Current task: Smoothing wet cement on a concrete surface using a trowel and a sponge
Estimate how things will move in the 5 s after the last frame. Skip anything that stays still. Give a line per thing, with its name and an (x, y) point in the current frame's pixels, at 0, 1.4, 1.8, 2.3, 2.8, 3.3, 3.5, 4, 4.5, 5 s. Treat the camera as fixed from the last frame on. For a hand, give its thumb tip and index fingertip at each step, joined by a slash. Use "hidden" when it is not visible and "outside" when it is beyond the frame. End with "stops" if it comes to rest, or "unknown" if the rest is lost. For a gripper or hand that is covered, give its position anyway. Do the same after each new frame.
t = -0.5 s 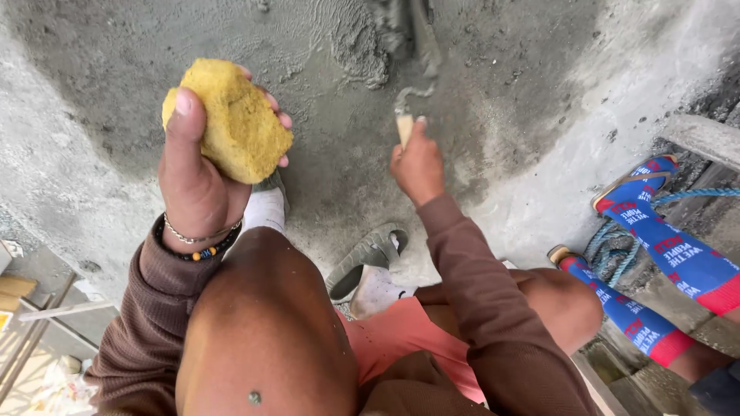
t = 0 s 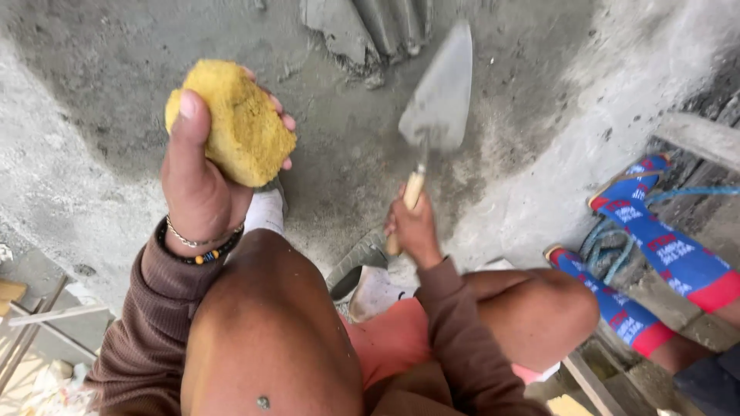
yellow sponge: (234, 121) (237, 121) (242, 128) (248, 129) (259, 134) (252, 133) (253, 133) (250, 122) (246, 116) (260, 122)
metal trowel with wooden handle: (432, 127) (469, 85) (478, 30) (450, 37) (347, 87) (453, 72) (424, 89) (406, 73) (448, 62) (398, 39)
left hand: (189, 107)/(249, 76) (185, 104)/(249, 82) (191, 105)/(252, 85) (199, 109)/(260, 87) (215, 107)/(272, 86) (209, 112)/(266, 91) (209, 112)/(263, 91) (200, 104)/(263, 78) (201, 98)/(263, 74) (222, 100)/(276, 80)
right hand: (394, 199)/(398, 190) (452, 156)/(461, 129) (494, 89)/(503, 59) (481, 87)/(486, 56) (372, 151)/(379, 158) (461, 125)/(459, 140) (427, 152)/(432, 151) (410, 135)/(420, 129) (455, 118)/(454, 131) (403, 98)/(405, 105)

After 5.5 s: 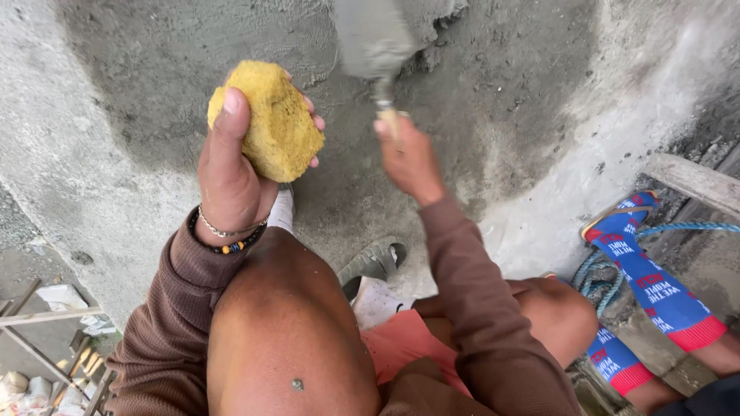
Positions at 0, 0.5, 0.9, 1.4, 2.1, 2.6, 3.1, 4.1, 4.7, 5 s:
yellow sponge: (268, 119) (260, 119) (285, 139) (278, 126) (262, 116) (263, 117) (272, 133) (240, 129) (236, 119) (183, 173)
metal trowel with wooden handle: (379, 60) (466, 134) (409, 84) (475, 109) (469, 79) (411, 157) (428, 74) (435, 57) (410, 58) outside
left hand: (229, 103)/(284, 81) (220, 99)/(275, 78) (254, 115)/(302, 98) (245, 105)/(293, 86) (222, 106)/(277, 82) (223, 102)/(277, 79) (236, 110)/(289, 92) (194, 113)/(256, 83) (185, 100)/(246, 76) (130, 174)/(170, 117)
right hand: (387, 127)/(388, 131) (435, 199)/(440, 200) (378, 122)/(381, 131) (466, 174)/(467, 172) (436, 146)/(450, 123) (405, 223)/(400, 208) (415, 149)/(413, 137) (423, 141)/(439, 116) (411, 122)/(431, 94) (412, 94)/(417, 63)

